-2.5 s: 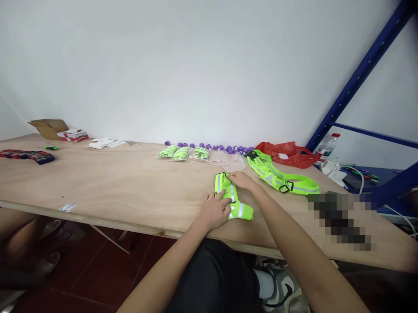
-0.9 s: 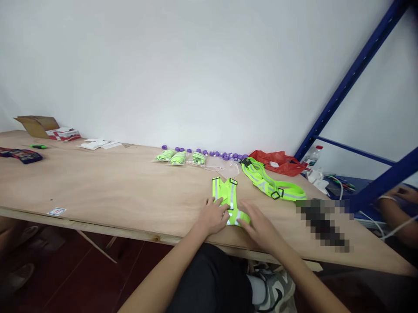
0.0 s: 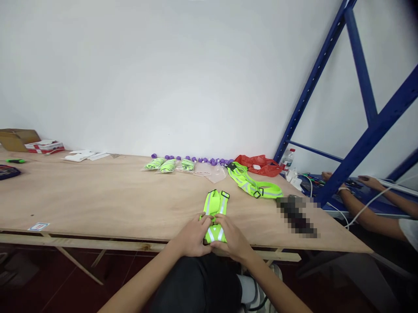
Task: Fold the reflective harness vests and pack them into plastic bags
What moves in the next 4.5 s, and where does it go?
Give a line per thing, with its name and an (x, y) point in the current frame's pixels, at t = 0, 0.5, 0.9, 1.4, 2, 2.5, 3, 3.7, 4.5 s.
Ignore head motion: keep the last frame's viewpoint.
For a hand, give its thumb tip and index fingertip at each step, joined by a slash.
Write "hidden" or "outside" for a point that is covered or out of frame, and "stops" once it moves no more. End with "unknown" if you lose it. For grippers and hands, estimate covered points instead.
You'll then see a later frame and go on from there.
right hand: (208, 243)/(211, 223) (214, 227)/(219, 217) (220, 224)/(216, 220) (220, 241)/(217, 224) (224, 243)/(216, 230) (220, 217)/(218, 216) (216, 207)/(220, 209) (217, 206)/(215, 200) (218, 207)/(213, 200)

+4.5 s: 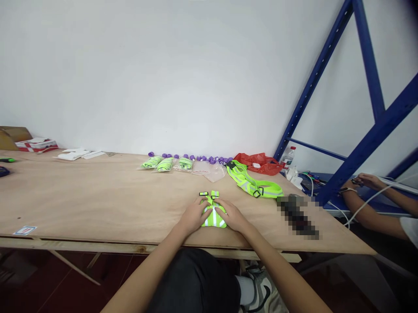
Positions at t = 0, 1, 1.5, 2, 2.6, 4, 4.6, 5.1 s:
neon green reflective harness vest: (214, 213) (215, 220) (216, 212) (215, 210) (215, 208) (217, 197) (219, 194) (221, 193)
left hand: (212, 209)/(213, 206) (219, 240)/(219, 217) (218, 217)/(213, 219) (215, 198)/(211, 202) (213, 196)/(208, 199) (198, 180)/(200, 176) (198, 178)/(200, 172) (205, 189)/(211, 185)
right hand: (216, 207)/(212, 201) (216, 235)/(214, 209) (218, 220)/(218, 211) (217, 198)/(219, 206) (216, 198)/(220, 202) (214, 193)/(214, 191) (217, 188)/(217, 188) (221, 187)/(219, 186)

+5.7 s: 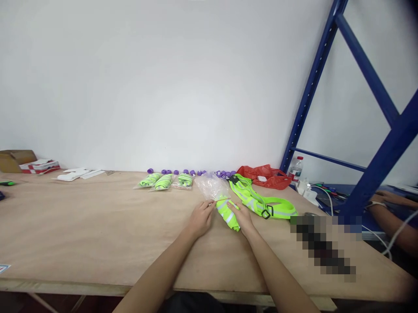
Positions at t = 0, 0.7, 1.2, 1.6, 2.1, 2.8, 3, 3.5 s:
neon green reflective harness vest: (228, 215) (225, 209) (225, 211) (224, 211) (226, 212) (213, 199) stops
clear plastic zip bag: (212, 187) (210, 186) (209, 186) (210, 190) (213, 192) (203, 190) (204, 191) (205, 193)
left hand: (211, 211)/(219, 202) (213, 195)/(212, 208) (213, 196)/(212, 194) (226, 204)/(224, 201) (232, 211)/(229, 207) (217, 199)/(214, 198) stops
right hand: (226, 203)/(225, 204) (227, 200)/(227, 202) (226, 200)/(225, 203) (226, 201)/(225, 203) (232, 204)/(238, 203) (222, 206)/(221, 201) stops

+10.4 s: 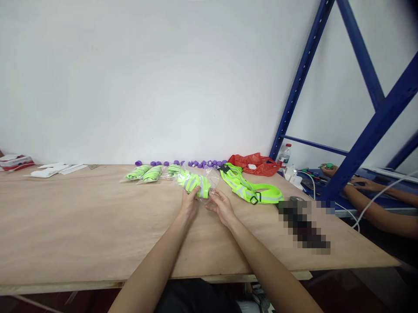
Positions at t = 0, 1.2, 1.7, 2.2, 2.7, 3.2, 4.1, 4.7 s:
neon green reflective harness vest: (195, 183) (206, 219) (210, 213) (209, 226) (202, 223) (203, 218) (210, 217) (214, 216)
clear plastic zip bag: (197, 183) (205, 219) (209, 213) (207, 223) (201, 221) (202, 217) (210, 215) (214, 215)
right hand: (210, 193)/(210, 189) (215, 193)/(212, 195) (218, 190)/(217, 191) (221, 187)/(221, 201) (216, 194)/(218, 203) (212, 195)/(212, 199) (213, 194)/(211, 196) (216, 191)/(216, 198)

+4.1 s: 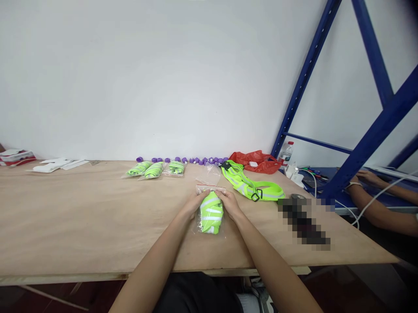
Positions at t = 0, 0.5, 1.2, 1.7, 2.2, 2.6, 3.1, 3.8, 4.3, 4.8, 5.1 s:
neon green reflective harness vest: (211, 213) (215, 212) (213, 200) (214, 202) (217, 206) (214, 212) (213, 213) stops
clear plastic zip bag: (211, 211) (215, 212) (213, 199) (214, 201) (217, 205) (215, 212) (214, 212) stops
left hand: (212, 190)/(212, 192) (215, 192)/(218, 193) (218, 200)/(219, 195) (220, 202)/(222, 195) (218, 194)/(221, 194) (209, 188)/(210, 192) stops
right hand: (214, 191)/(213, 193) (218, 188)/(218, 195) (222, 183)/(218, 185) (220, 185)/(220, 185) (222, 186)/(220, 187) (214, 191)/(212, 192) (218, 187)/(217, 190) (218, 189)/(218, 191) (217, 190)/(217, 192) (218, 189)/(219, 192) (221, 187)/(223, 191)

